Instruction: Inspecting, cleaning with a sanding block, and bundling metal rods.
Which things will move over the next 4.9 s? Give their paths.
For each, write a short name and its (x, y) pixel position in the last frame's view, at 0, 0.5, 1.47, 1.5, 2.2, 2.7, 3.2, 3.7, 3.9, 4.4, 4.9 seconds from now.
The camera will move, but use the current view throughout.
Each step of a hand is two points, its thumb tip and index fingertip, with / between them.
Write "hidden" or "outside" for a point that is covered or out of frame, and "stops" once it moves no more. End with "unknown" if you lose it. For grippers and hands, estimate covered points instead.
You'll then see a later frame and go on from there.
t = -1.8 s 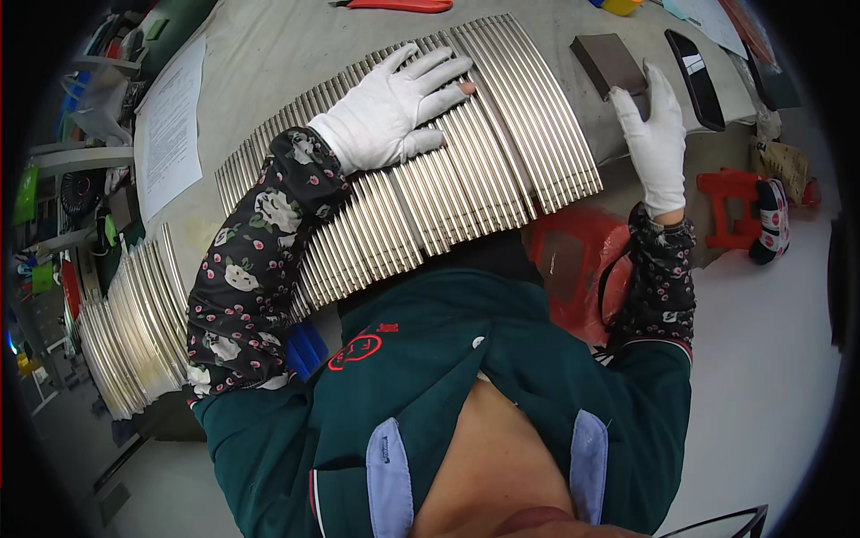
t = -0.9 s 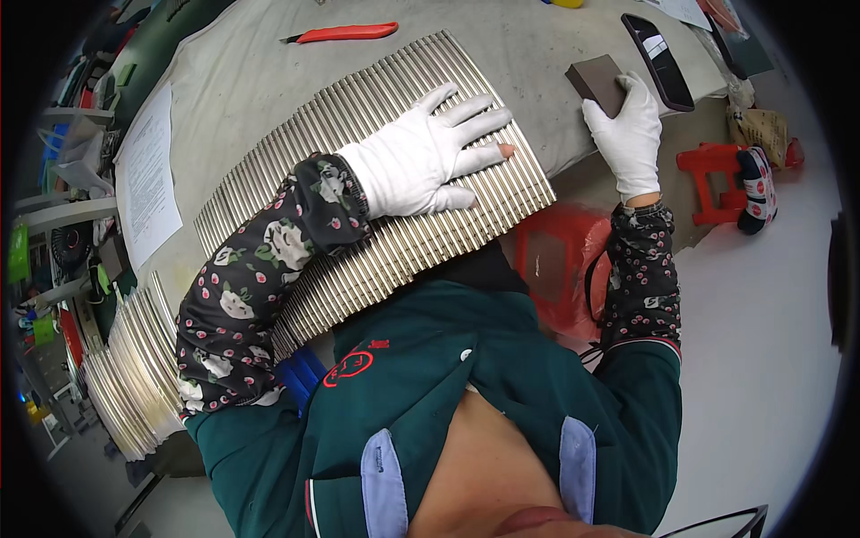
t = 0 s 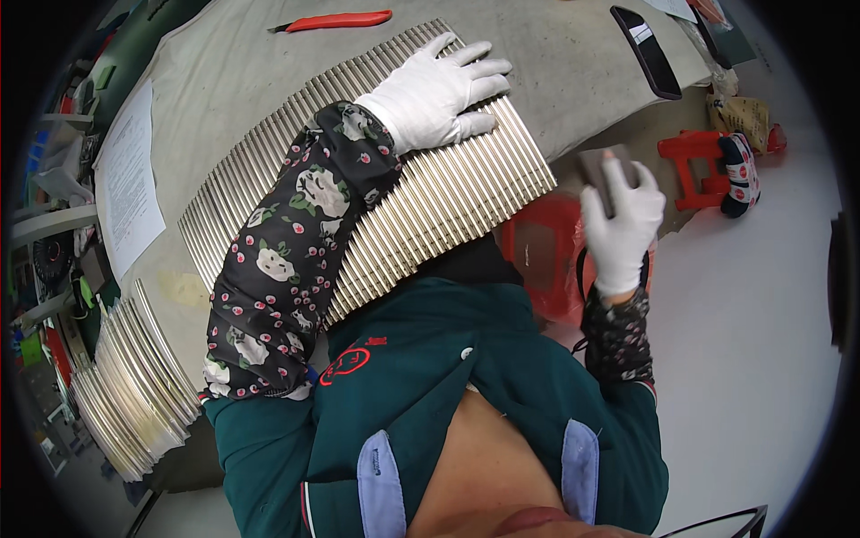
dark brown sanding block: (606, 175) (533, 231) (487, 280) (468, 273) (496, 254) (495, 258) (445, 295) (450, 287) (433, 298) (413, 312) (363, 330)
row of shiny metal rods: (370, 175) (370, 175) (370, 175) (370, 175) (395, 181) (392, 173) (384, 184) (379, 186) (371, 188) (361, 195) (354, 194)
left hand: (492, 123)/(498, 80) (492, 121)/(502, 79) (462, 130)/(472, 84) (460, 131)/(470, 86) (444, 148)/(455, 103) (449, 160)/(460, 116) (423, 183)/(429, 140) (414, 182)/(418, 139) (403, 186)/(408, 144) (390, 195)/(392, 152) (370, 206)/(371, 167)
right hand: (569, 204)/(589, 159) (534, 251)/(550, 200) (478, 292)/(482, 270) (474, 295)/(474, 276) (505, 255)/(500, 252) (499, 262)/(500, 261) (455, 294)/(451, 291) (464, 286)/(455, 286) (446, 294)/(439, 296) (428, 309)/(417, 309) (385, 332)/(377, 334)

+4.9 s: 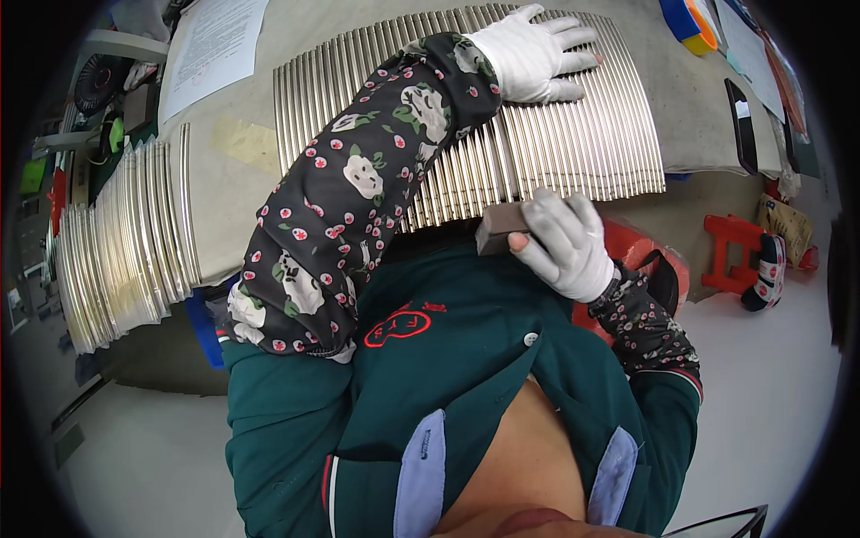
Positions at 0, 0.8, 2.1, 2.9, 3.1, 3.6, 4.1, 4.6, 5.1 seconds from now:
dark brown sanding block: (504, 227) (599, 187) (533, 201) (583, 141) (675, 87) (718, 75) stops
row of shiny metal rods: (473, 118) (611, 74) (591, 73) (576, 48) (584, 36) (595, 22) (576, 5) (546, 5) outside
left hand: (565, 87)/(582, 51) (598, 62)/(607, 33) (521, 75)/(536, 28) (523, 68)/(524, 17) (547, 106)/(539, 34) (532, 128)/(568, 26) (533, 105)/(541, 32) (468, 86)/(464, 7) (515, 77)/(502, 12)
right hand: (523, 247)/(523, 240) (638, 178)/(637, 172) (565, 210)/(556, 194) (617, 143)/(628, 90) (685, 101)/(704, 39) (717, 66)/(733, 52) (610, 97)/(572, 29) (551, 94)/(496, 33) (650, 28)/outside

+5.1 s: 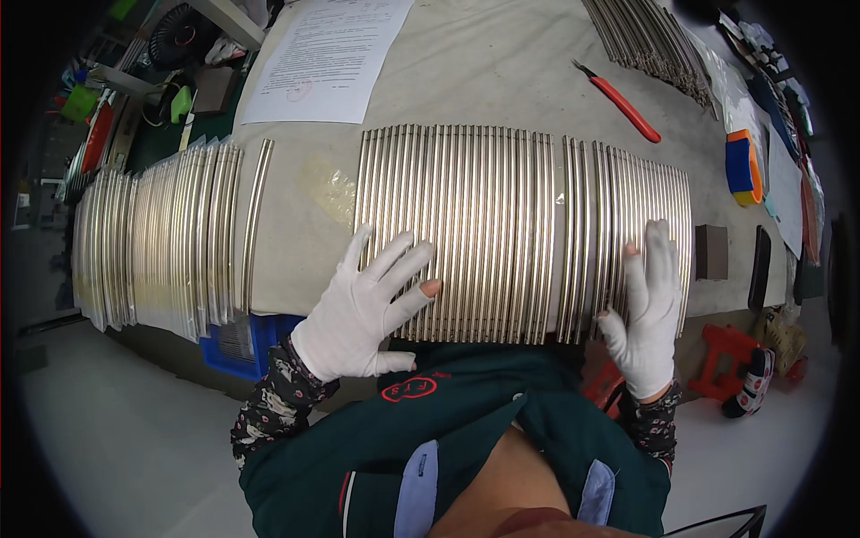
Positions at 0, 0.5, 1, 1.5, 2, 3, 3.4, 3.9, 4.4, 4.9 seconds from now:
dark brown sanding block: (711, 253) (711, 253) (711, 253) (715, 251) (732, 245) (730, 243) (727, 244) stops
row of shiny metal rods: (527, 235) (558, 233) (592, 239) (629, 261) (659, 283) (639, 267) (641, 288) (586, 278) (578, 277) (579, 288)
left hand: (419, 361)/(436, 284) (458, 353)/(482, 281) (492, 355)/(522, 277) unknown
right hand: (589, 316)/(624, 243) (577, 320)/(593, 251) (643, 309)/(672, 250) (714, 271)/(742, 251) (731, 263)/(750, 248) (726, 257)/(745, 243) (723, 260)/(742, 246) (719, 262)/(739, 246) stops

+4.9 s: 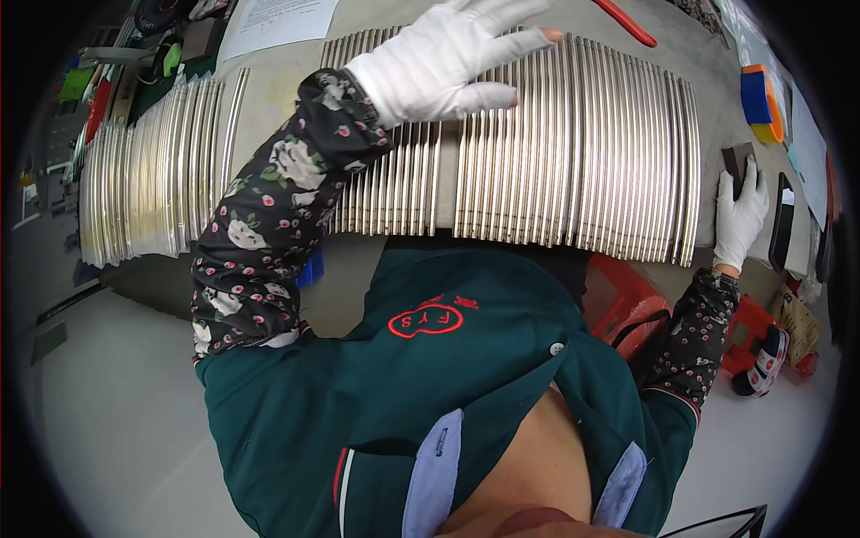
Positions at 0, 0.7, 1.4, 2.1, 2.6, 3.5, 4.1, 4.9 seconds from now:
dark brown sanding block: (739, 165) (738, 162) (740, 168) (747, 177) (752, 183) (743, 165) (739, 156) (740, 170)
row of shiny metal rods: (517, 137) (489, 129) (477, 133) (450, 129) (482, 131) (572, 134) (599, 132) (610, 106)
left hand: (507, 102)/(543, 30) (447, 112)/(472, 48) (423, 124)/(451, 67) (407, 121)/(439, 62) (410, 111)/(434, 46) (566, 142)/(598, 92) (707, 187)/(731, 170) (549, 184)/(586, 107)

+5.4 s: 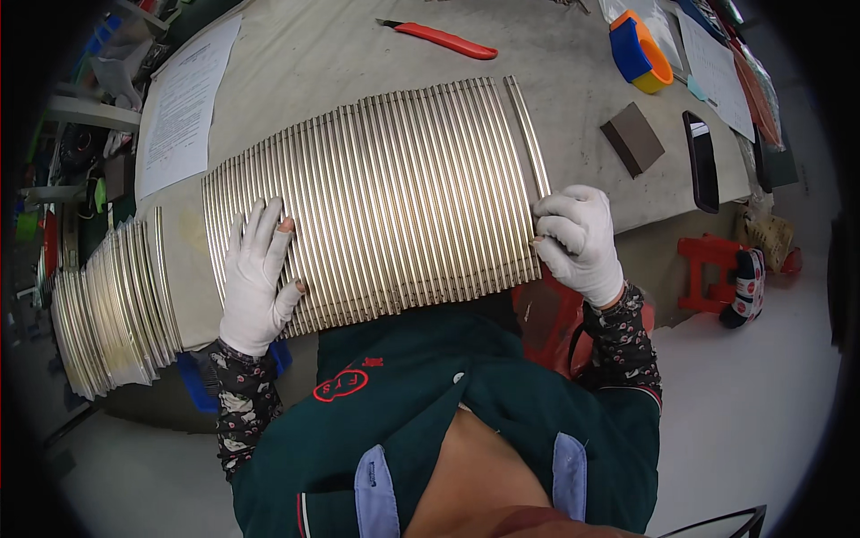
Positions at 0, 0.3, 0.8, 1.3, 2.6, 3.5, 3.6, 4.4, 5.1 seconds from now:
row of shiny metal rods: (376, 204) (368, 211) (357, 221) (333, 230) (296, 245) (264, 259) (263, 260) (247, 270) (230, 277)
left hand: (307, 283)/(292, 212) (305, 284)/(288, 215) (301, 292)/(283, 222) (286, 298)/(270, 230) (177, 315)/(160, 265) unknown
right hand: (537, 239)/(544, 228) (526, 244)/(529, 227) (503, 267)/(504, 247) (471, 283)/(460, 255) (394, 316)/(368, 283) (333, 330)/(310, 304) (331, 330)/(308, 305) (300, 346)/(273, 319) (276, 354)/(251, 330)

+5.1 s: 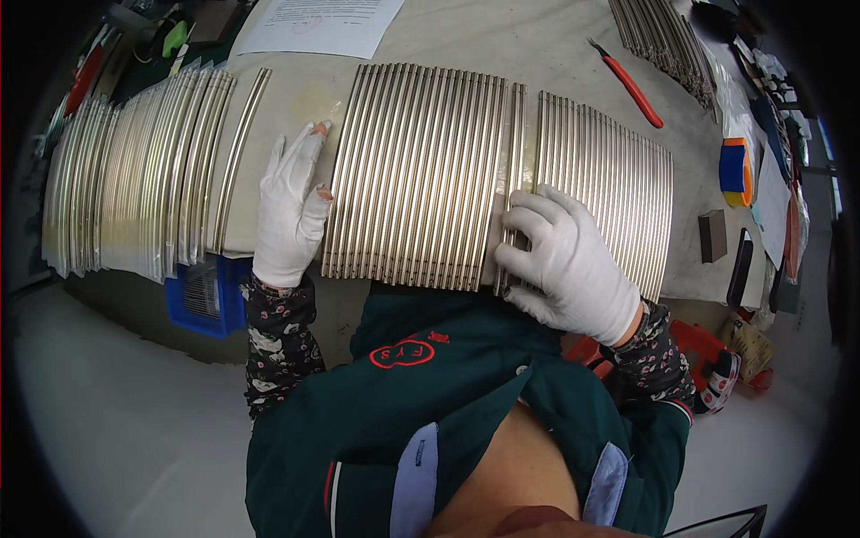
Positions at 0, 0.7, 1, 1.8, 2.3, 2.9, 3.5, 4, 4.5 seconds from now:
row of shiny metal rods: (500, 182) (489, 179) (480, 177) (452, 180) (428, 188) (413, 187) (426, 191) (556, 181) (668, 180)
left hand: (332, 185)/(323, 123) (314, 193)/(305, 128) (304, 198)/(297, 132) (287, 212)/(279, 148) (283, 201)/(287, 160) (278, 202)/(283, 163) (272, 203)/(276, 158) (318, 178)/(320, 104) (588, 229)/(586, 142)
right hand: (516, 293)/(510, 255) (473, 293)/(464, 253) (453, 292)/(444, 253) (404, 290)/(390, 254) (362, 289)/(350, 255) (330, 288)/(318, 254) (309, 295)/(292, 250) (461, 294)/(452, 204) (769, 146)/(772, 142)

